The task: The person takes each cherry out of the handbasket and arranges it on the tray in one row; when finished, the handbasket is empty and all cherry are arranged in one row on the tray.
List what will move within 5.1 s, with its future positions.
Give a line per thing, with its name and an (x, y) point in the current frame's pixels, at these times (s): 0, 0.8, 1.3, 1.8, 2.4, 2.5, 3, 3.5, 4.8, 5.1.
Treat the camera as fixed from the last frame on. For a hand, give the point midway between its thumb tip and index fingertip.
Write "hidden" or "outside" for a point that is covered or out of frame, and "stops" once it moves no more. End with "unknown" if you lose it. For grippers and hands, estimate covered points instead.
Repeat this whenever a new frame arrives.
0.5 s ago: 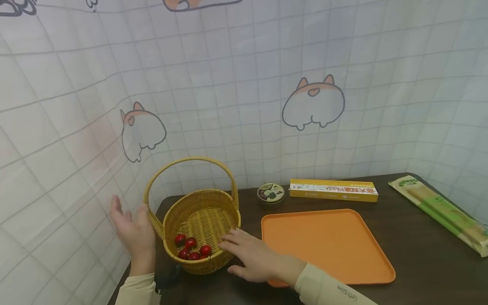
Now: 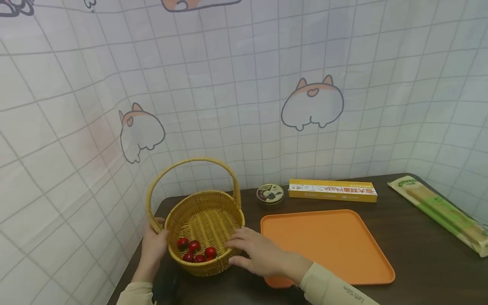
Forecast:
red cherry: (210, 252) (210, 252) (211, 254) (212, 253) (208, 242) (207, 233) (223, 224) (254, 221) (270, 228) (270, 229)
left hand: (167, 220) (171, 229) (171, 230) (171, 230) (171, 230) (171, 230) (171, 230) (171, 230) (174, 227) (175, 227)
right hand: (227, 248) (213, 240) (211, 250) (212, 251) (205, 237) (206, 229) (221, 222) (251, 219) (267, 225) (267, 226)

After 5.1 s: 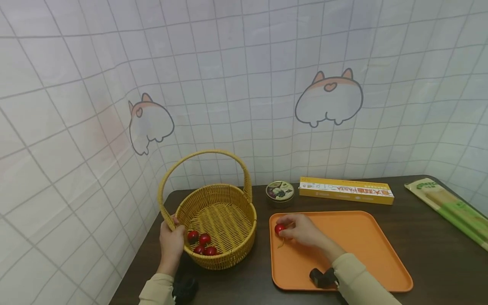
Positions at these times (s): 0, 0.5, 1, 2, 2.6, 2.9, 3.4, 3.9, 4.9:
red cherry: (210, 252) (210, 252) (210, 252) (210, 252) (210, 252) (213, 251) (216, 248) (220, 245) (260, 216)
left hand: (182, 222) (182, 222) (182, 222) (186, 217) (190, 214) (189, 214) stops
right hand: (276, 225) (275, 225) (277, 212) (220, 229) (211, 245) (214, 249) (221, 249) (219, 242) (255, 216)

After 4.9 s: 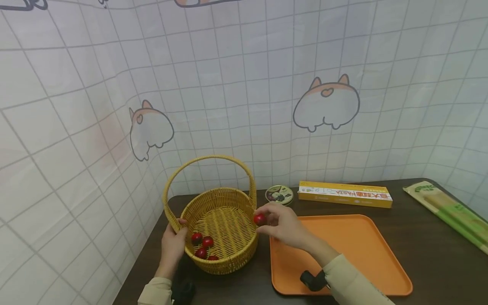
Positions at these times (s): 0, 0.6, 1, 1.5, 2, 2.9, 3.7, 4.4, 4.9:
red cherry: (260, 219) (290, 219) (291, 235) stops
right hand: (255, 219) (286, 218) (294, 222) (291, 225) (286, 232) (286, 230) (241, 224) (207, 237) (207, 240)

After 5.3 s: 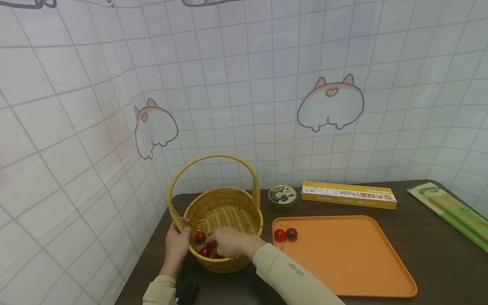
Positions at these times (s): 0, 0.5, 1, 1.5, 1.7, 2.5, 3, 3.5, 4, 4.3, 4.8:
red cherry: (214, 240) (218, 239) (222, 237) (246, 228) (256, 224) (298, 221) (305, 225) (306, 229) stops
right hand: (213, 243) (225, 239) (220, 233) (243, 225) (253, 222) (294, 218) (301, 222) (301, 227) (299, 227) (299, 228) (305, 217)

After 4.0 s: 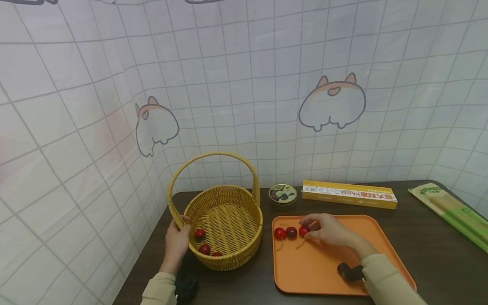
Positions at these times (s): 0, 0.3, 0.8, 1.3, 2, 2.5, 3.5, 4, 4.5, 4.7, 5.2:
red cherry: (204, 249) (204, 249) (204, 249) (204, 249) (204, 249) (204, 249) (210, 250) (210, 244) (225, 231) (238, 228) (275, 220)
right hand: (299, 227) (299, 227) (305, 216) (281, 218) (228, 230) (209, 240) (211, 251) (207, 243) (220, 228) (234, 225) (268, 219)

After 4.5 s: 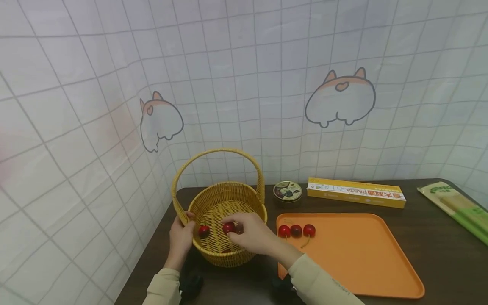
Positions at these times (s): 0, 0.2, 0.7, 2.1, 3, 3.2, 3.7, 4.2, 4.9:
red cherry: (229, 228) (241, 226) (279, 219) (330, 221) (324, 231) stops
right hand: (224, 226) (238, 223) (273, 217) (324, 220) (319, 229) (318, 229) (318, 227) (322, 215) (249, 221)

